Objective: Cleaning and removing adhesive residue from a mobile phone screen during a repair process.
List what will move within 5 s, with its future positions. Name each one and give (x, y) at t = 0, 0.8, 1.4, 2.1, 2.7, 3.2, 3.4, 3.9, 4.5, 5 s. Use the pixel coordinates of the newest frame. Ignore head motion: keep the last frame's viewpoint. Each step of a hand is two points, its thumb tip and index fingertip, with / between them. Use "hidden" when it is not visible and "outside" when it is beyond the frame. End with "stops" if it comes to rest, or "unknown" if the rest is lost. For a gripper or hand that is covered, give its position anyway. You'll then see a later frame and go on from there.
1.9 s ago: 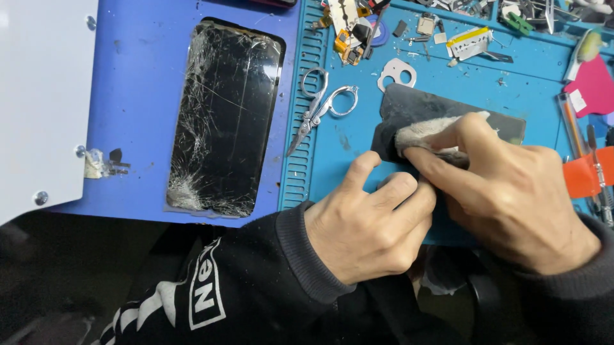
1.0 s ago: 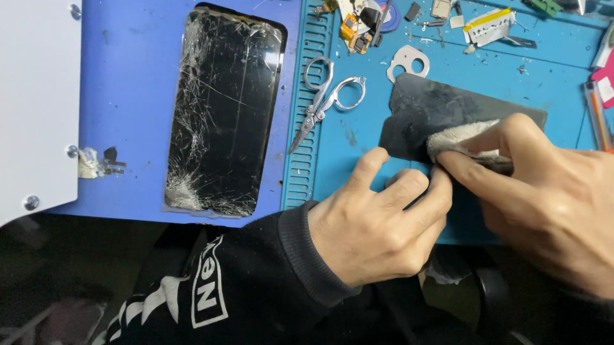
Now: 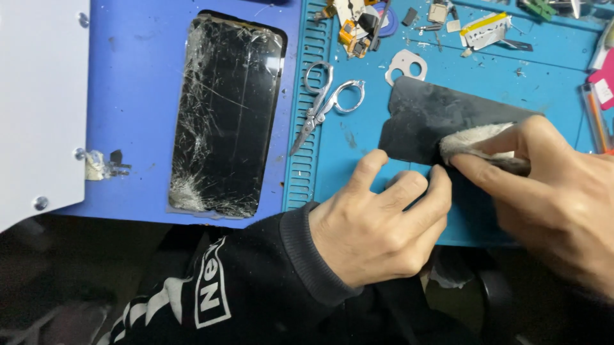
gray cleaning cloth: (477, 142) (479, 123) outside (476, 331) outside (360, 321) (330, 279) (334, 248) (297, 241) (267, 325)
black phone display panel: (459, 125) (463, 131) (469, 145) (474, 107) stops
clear spray bottle: hidden hidden hidden hidden hidden hidden hidden (437, 317) (534, 214) outside
left hand: (431, 222)/(420, 208) (430, 227)/(435, 205) (437, 239)/(472, 208) outside/(443, 324) outside/(388, 317) (378, 300)/(384, 261) (341, 253)/(346, 220) (292, 229)/(368, 147) (261, 230)/(331, 154) (263, 335)/(299, 279)
right hand: (481, 178)/(441, 145) (491, 169)/(456, 139) outside (517, 277)/(534, 244) unknown

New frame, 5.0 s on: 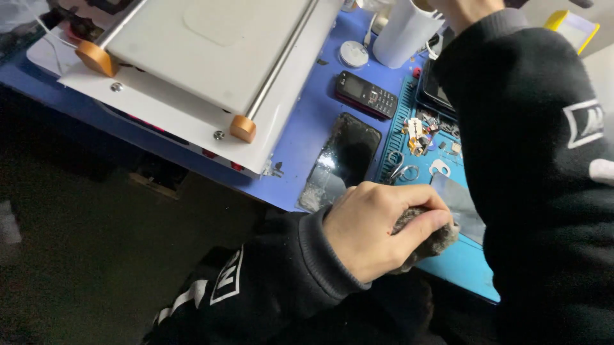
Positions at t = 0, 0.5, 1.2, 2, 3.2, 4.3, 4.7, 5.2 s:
gray cleaning cloth: (427, 237) (421, 239) (488, 311) (558, 343) (515, 275) (506, 249) (493, 243) (497, 258)
black phone display panel: (460, 205) (460, 205) (460, 205) (460, 205) (467, 234) stops
clear spray bottle: (421, 119) (354, 21) (354, 21) (354, 21) hidden hidden hidden hidden
left hand: (445, 217)/(443, 217) (449, 216)/(446, 212) (494, 281)/(493, 252) (526, 330)/(542, 315) (489, 302)/(483, 247) (466, 270)/(475, 254) (467, 272)/(469, 259) (466, 268)/(468, 252)

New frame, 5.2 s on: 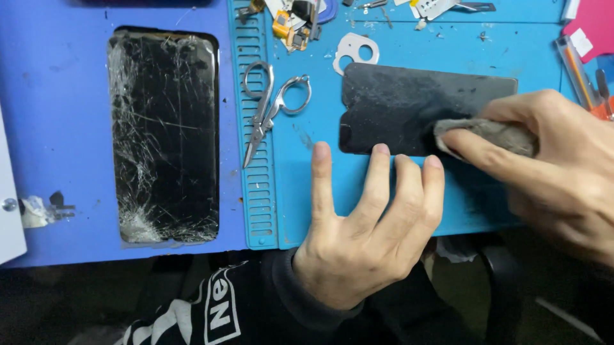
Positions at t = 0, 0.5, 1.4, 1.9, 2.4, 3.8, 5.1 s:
gray cleaning cloth: (487, 135) (473, 135) (462, 132) (469, 135) (503, 127) (530, 143) (552, 170)
black phone display panel: (427, 113) (417, 109) (420, 111) (431, 114) (425, 122) (434, 130) (431, 124)
left hand: (414, 198)/(418, 165) (404, 200)/(400, 166) (404, 200)/(400, 167) (404, 197)/(404, 169) (418, 204)/(431, 166) (425, 209)/(447, 172) (479, 215)/(496, 168)
right hand: (514, 184)/(445, 133) (500, 177)/(434, 131) (499, 177)/(432, 130) (501, 179)/(440, 129) (505, 172)/(465, 128) (527, 202)/(489, 148) (543, 185)/(525, 137)

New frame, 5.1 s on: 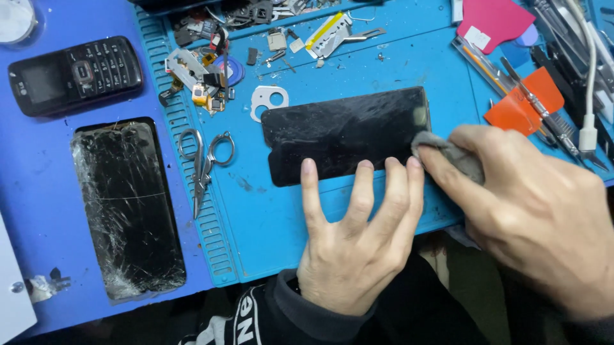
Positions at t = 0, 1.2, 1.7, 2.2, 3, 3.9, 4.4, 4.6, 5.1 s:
gray cleaning cloth: (453, 156) (440, 107) (439, 104) (427, 101) (432, 118) (427, 109) (416, 100) (420, 106) (417, 100)
left hand: (405, 206)/(407, 163) (403, 203)/(404, 161) (403, 205)/(401, 162) (401, 205)/(396, 165) stops
right hand: (452, 170)/(422, 132) (437, 149)/(412, 109) (441, 145)/(412, 106) (431, 144)/(399, 111) (443, 145)/(398, 116) (439, 142)/(398, 108) (432, 140)/(391, 106) (424, 143)/(387, 110) (410, 147)/(377, 112)

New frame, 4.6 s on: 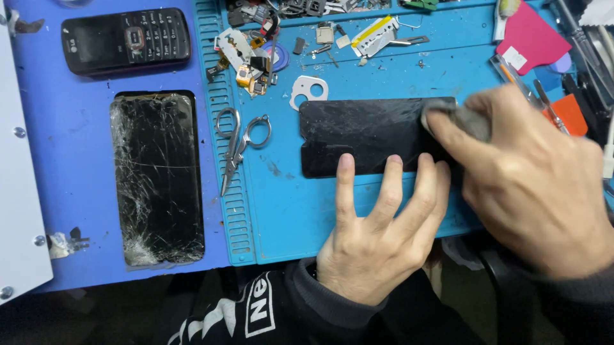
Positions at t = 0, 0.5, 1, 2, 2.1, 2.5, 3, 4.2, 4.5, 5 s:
gray cleaning cloth: (462, 119) (460, 113) (457, 120) (588, 222) (592, 220) (581, 209) (564, 202) (489, 184) (476, 171) (476, 172)
black phone display panel: (378, 137) (377, 137) (384, 139) (437, 146) (433, 144) (429, 152) (417, 232) (434, 239) stops
white camera lens plate: (309, 92) (309, 92) (309, 92) (334, 90) (332, 90) (337, 114) (333, 130) stops
left hand: (425, 216)/(427, 176) (425, 216)/(429, 174) (431, 228)/(437, 190) (392, 180)/(392, 100) (388, 180)/(387, 99) (396, 190)/(375, 144) (382, 302)/(365, 216) (427, 226)/(431, 188) (423, 226)/(428, 184) (420, 228)/(427, 185)
right hand: (461, 156)/(428, 119) (446, 158)/(418, 120) (455, 161)/(422, 130) (543, 233)/(547, 203) (543, 231)/(550, 201) (539, 225)/(544, 194) (517, 214)/(522, 185) (491, 204)/(450, 172) (474, 193)/(441, 162) (476, 191)/(441, 162)

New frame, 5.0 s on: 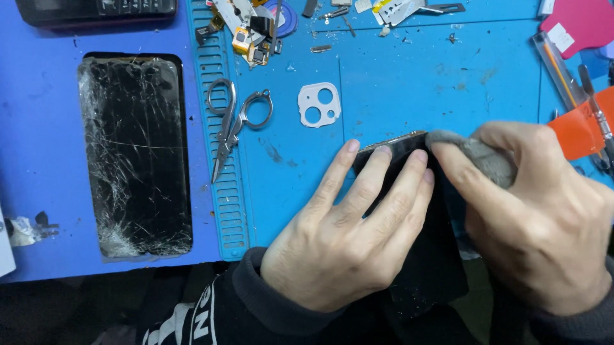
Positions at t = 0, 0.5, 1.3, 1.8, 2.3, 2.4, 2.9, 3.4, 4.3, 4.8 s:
gray cleaning cloth: (480, 158) (485, 163) outside outside hidden hidden hidden hidden hidden hidden
black phone display panel: (425, 230) (429, 234) (450, 228) (460, 196) (448, 183) (445, 184) (437, 189) (434, 187) (431, 185) (429, 185)
metal-handled scalpel: (602, 120) (602, 120) (602, 120) outside outside (571, 106) (527, 132) (505, 138) (496, 143) (493, 138)
left hand: (409, 219)/(422, 170) (408, 219)/(425, 173) (410, 265)/(437, 174) (442, 241)/(420, 185) (410, 236)/(410, 179) (402, 222)/(407, 174) (395, 193)/(401, 160) (389, 190)/(396, 157) stops
right hand: (477, 180)/(440, 145) (476, 187)/(442, 149) outside (612, 143)/outside (534, 124)/(545, 102) (502, 121)/(509, 105) (476, 124)/(469, 127) (463, 134)/(462, 141) (453, 133)/(448, 134) (451, 130)/(452, 131)

